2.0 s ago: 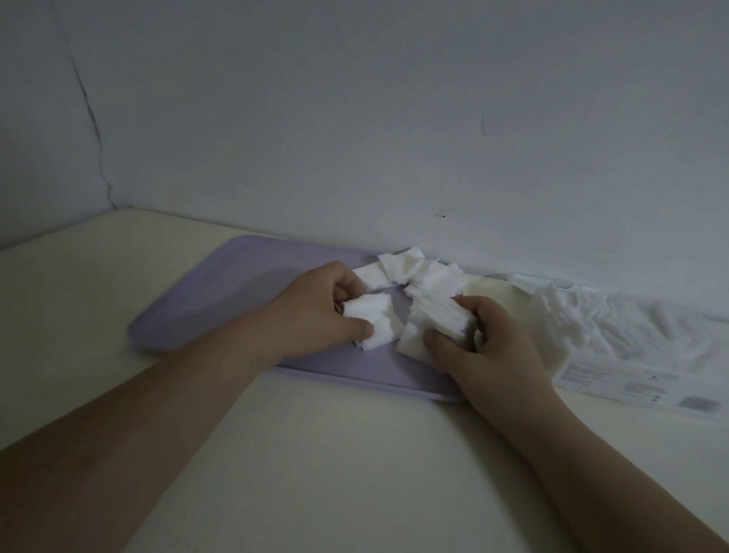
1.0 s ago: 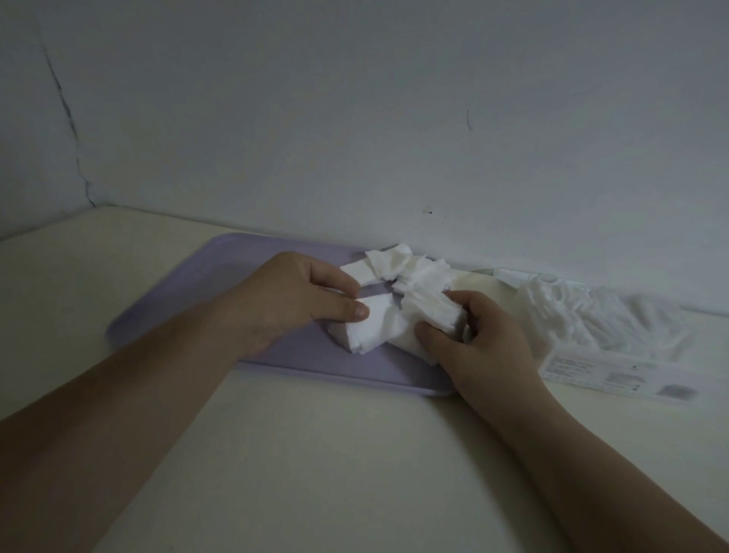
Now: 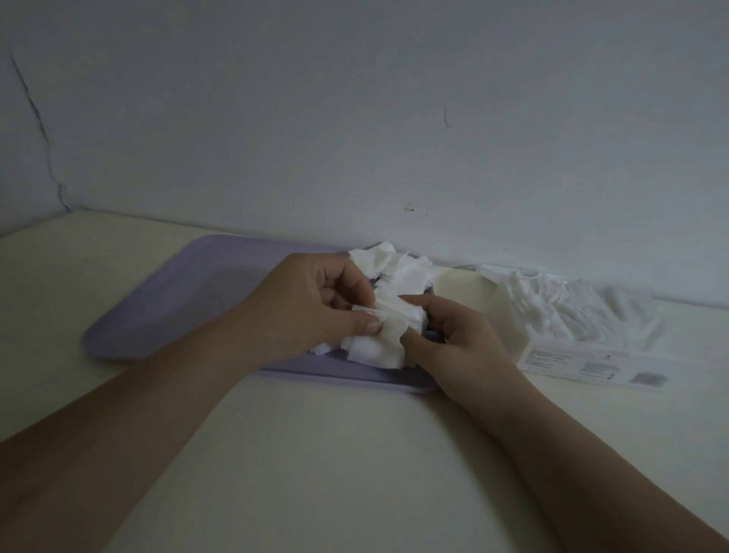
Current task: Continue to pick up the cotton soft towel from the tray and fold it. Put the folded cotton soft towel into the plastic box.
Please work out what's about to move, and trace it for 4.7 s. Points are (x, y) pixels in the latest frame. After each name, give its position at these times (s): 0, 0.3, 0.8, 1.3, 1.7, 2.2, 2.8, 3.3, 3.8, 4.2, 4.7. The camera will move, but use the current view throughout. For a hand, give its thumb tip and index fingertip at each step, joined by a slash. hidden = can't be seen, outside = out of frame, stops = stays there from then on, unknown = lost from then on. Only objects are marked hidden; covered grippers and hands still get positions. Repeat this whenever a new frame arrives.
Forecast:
stack of white cotton towels: (386, 333) (390, 332) (403, 313) (408, 301) (410, 310) (400, 320) (389, 318) (384, 320) (383, 315) (390, 312) (522, 237)
left hand: (377, 329)/(368, 306) (383, 328)/(370, 309) (389, 317)/(366, 320) (389, 312)/(382, 316) (380, 311)/(376, 312) (355, 340)/(328, 327) (378, 345)/(377, 318) (388, 351)/(382, 309) (371, 347)/(374, 321) (380, 339)/(384, 315) (500, 257)/(507, 237)
right hand: (403, 335)/(389, 305) (412, 340)/(394, 304) (402, 321)/(406, 295) (404, 308)/(416, 270) (403, 307)/(408, 279) (402, 336)/(417, 276) (396, 336)/(403, 296) (385, 361)/(389, 307) (403, 360)/(406, 277) (403, 348)/(392, 276) (530, 253)/(522, 247)

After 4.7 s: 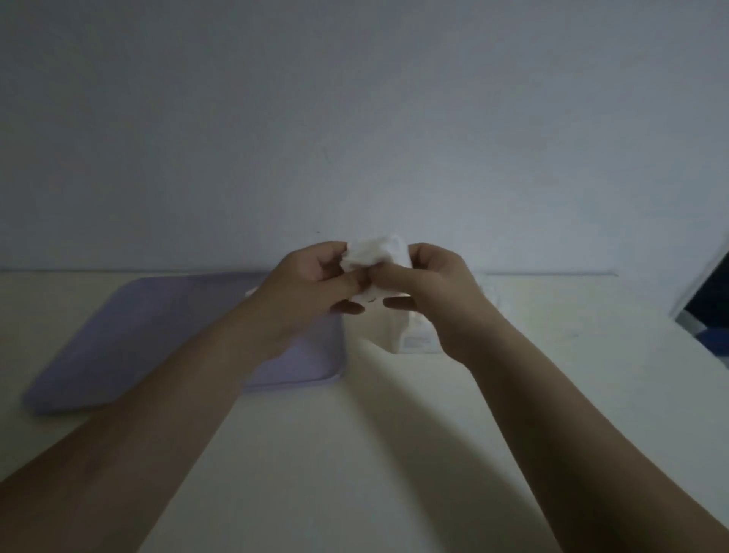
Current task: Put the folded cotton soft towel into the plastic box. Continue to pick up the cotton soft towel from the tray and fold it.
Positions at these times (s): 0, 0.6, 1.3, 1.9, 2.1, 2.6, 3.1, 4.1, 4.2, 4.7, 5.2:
stack of white cotton towels: (376, 260) (507, 289) hidden hidden hidden hidden hidden hidden hidden hidden hidden
stack of white cotton towels: (296, 279) (296, 279) (296, 279) (296, 279) (296, 279) (299, 282) (292, 311) (279, 303) (279, 302) (283, 309) (300, 344)
left hand: (363, 277)/(370, 260) (467, 318)/(467, 333) (459, 320)/(472, 318) (393, 295)/(408, 287) (313, 305)/(316, 292) (300, 314)/(294, 295) (270, 319)/(262, 286) (241, 309)/(253, 304) (240, 310)/(252, 303) (255, 321)/(256, 313) (284, 353)/(281, 338)
right hand: (376, 274)/(380, 266) (494, 294)/(520, 320) (473, 313)/(501, 311) (417, 245)/(429, 270) (328, 281)/(328, 267) (311, 296)/(309, 277) (321, 299)/(317, 283) (298, 265)/(299, 268) (304, 261)/(304, 266) (310, 306)/(316, 306) (310, 338)/(292, 336)

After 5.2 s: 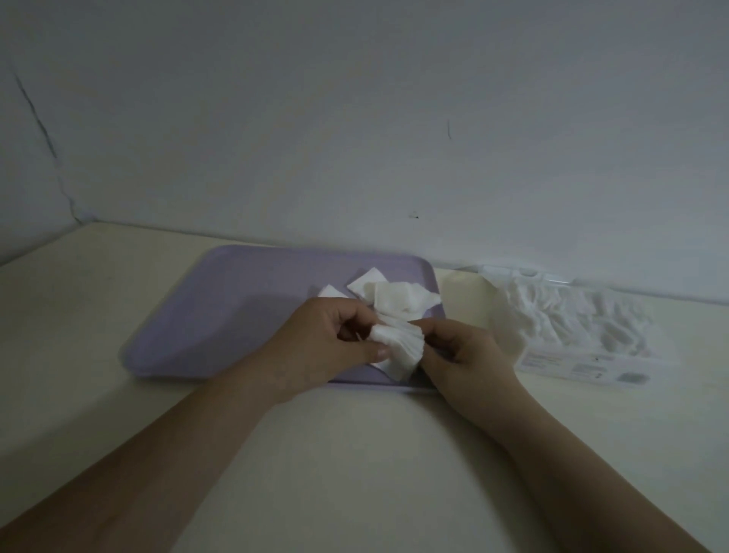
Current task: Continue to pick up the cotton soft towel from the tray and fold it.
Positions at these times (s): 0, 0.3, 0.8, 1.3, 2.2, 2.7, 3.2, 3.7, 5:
stack of white cotton towels: (398, 345) (397, 352) (396, 344) (397, 347) (398, 351) (395, 349) (411, 342) (469, 311) (419, 335)
left hand: (384, 354)/(383, 337) (388, 353)/(380, 337) (386, 351)/(383, 335) (347, 307)/(356, 293) (378, 362)/(397, 343) (391, 364)/(379, 318) (382, 352)/(390, 334) (376, 296)/(385, 278) (408, 360)/(384, 322)
right hand: (414, 342)/(395, 337) (418, 342)/(402, 343) (412, 353)/(401, 334) (422, 347)/(401, 309) (414, 346)/(414, 317) (395, 364)/(396, 333) (418, 350)/(411, 312) (451, 321)/(459, 309) (406, 345)/(409, 328)

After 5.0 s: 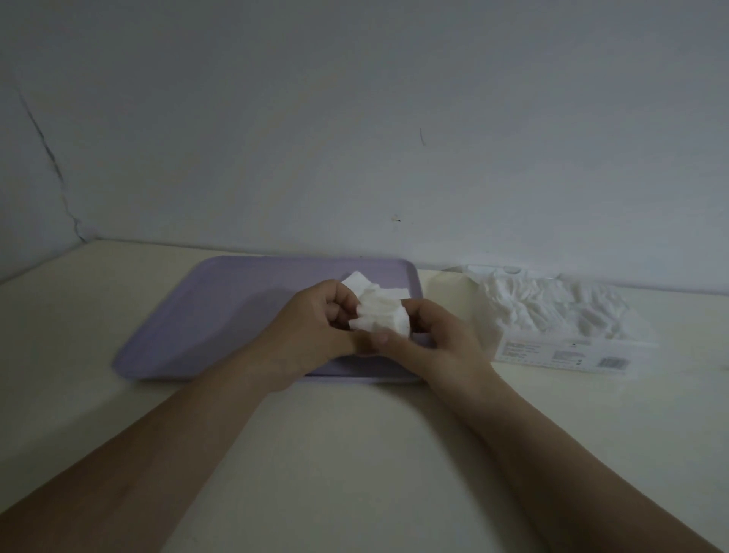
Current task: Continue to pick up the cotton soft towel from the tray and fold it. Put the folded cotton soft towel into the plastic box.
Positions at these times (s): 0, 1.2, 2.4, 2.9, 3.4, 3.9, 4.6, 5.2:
stack of white cotton towels: (383, 318) (695, 301) hidden hidden hidden hidden hidden hidden
small stack of white cotton towels: (371, 287) (371, 287) (371, 287) (371, 287) (371, 287) (367, 307) (381, 315) (401, 301)
left hand: (381, 348)/(361, 316) (623, 344)/(673, 357) (587, 332)/(608, 331) (577, 309)/(577, 307) (544, 367)/(519, 276) (362, 302)/(359, 319) (350, 296)/(336, 291) (347, 296)/(339, 289)
right hand: (377, 333)/(382, 318) (692, 305)/(677, 322) (600, 320)/(629, 318) (595, 300)/(587, 294) (550, 293)/(562, 263) (386, 308)/(385, 321) (391, 309)/(403, 309) (407, 277)/(411, 294)

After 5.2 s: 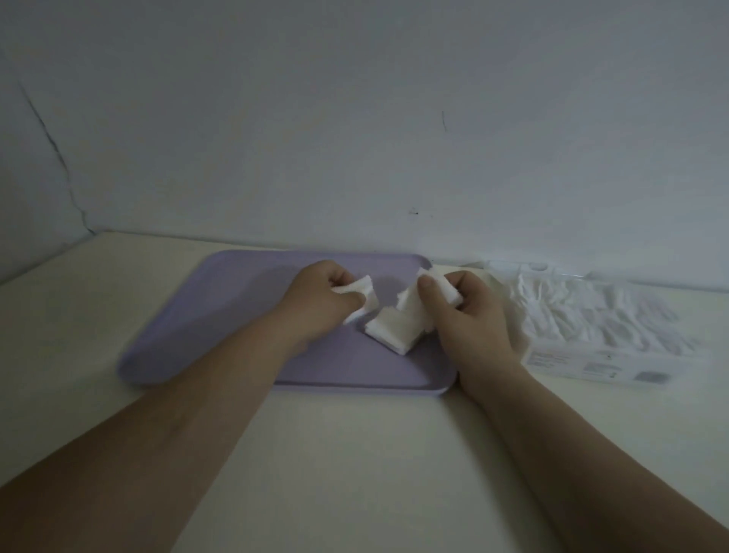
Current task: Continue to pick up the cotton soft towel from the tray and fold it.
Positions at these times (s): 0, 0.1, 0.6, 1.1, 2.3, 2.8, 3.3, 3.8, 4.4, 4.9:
small stack of white cotton towels: (419, 302) (427, 299) (405, 309) (397, 303) (403, 298) (403, 308) (431, 291) (411, 313) (400, 312) (404, 306)
left hand: (362, 296)/(354, 290) (357, 288)/(351, 274) (394, 321)/(404, 303) (392, 306)/(386, 301) (381, 297)/(375, 303) (386, 302)/(387, 298) (413, 335)/(385, 326) (398, 330)/(394, 314) (396, 313)/(390, 303) (391, 324)/(385, 312)
right hand: (427, 279)/(430, 297) (430, 283)/(430, 290) (416, 293)/(411, 290) (417, 293)/(399, 287) (435, 280)/(414, 289) (423, 291)/(401, 296) (437, 283)/(438, 291) (414, 307)/(426, 297) (415, 323)/(393, 302) (418, 332)/(400, 271)

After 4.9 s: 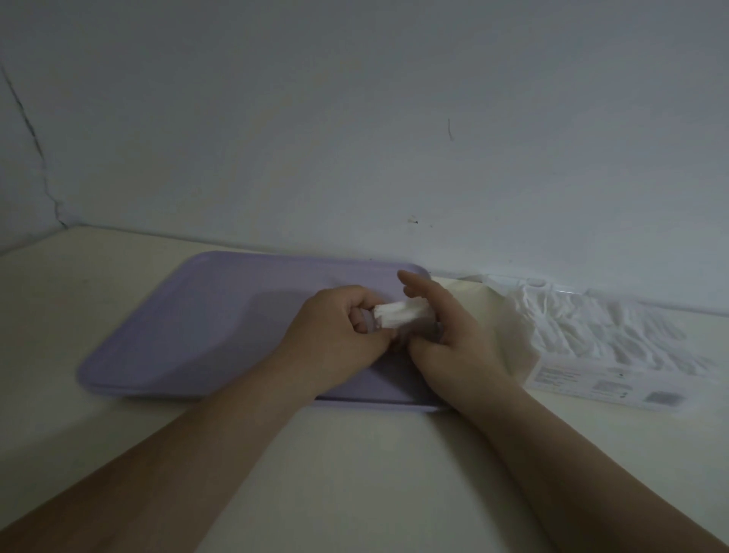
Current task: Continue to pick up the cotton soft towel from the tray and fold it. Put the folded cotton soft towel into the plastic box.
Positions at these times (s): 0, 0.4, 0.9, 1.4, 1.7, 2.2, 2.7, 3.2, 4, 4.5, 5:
small stack of white cotton towels: (403, 316) (394, 318) (395, 320) (403, 318) (391, 292) (562, 265) outside (726, 303) (669, 312) (627, 313) hidden
left hand: (389, 334)/(384, 321) (390, 324)/(392, 327) (396, 343)/(391, 330) (401, 334)/(408, 318) (377, 305)/(390, 289) (541, 268)/(550, 257) (693, 336)/outside (682, 339)/(645, 353) (674, 359)/(611, 361) (681, 359)/(621, 355) (657, 362)/(621, 352)
right hand: (418, 345)/(402, 278) (402, 308)/(412, 276) (426, 297)/(410, 286) (421, 306)/(403, 288) (417, 293)/(418, 263) (572, 268)/(563, 286) outside/(708, 327) outside/(728, 328) (659, 304)/(682, 331) (642, 327)/(655, 323) (626, 333)/(640, 341)

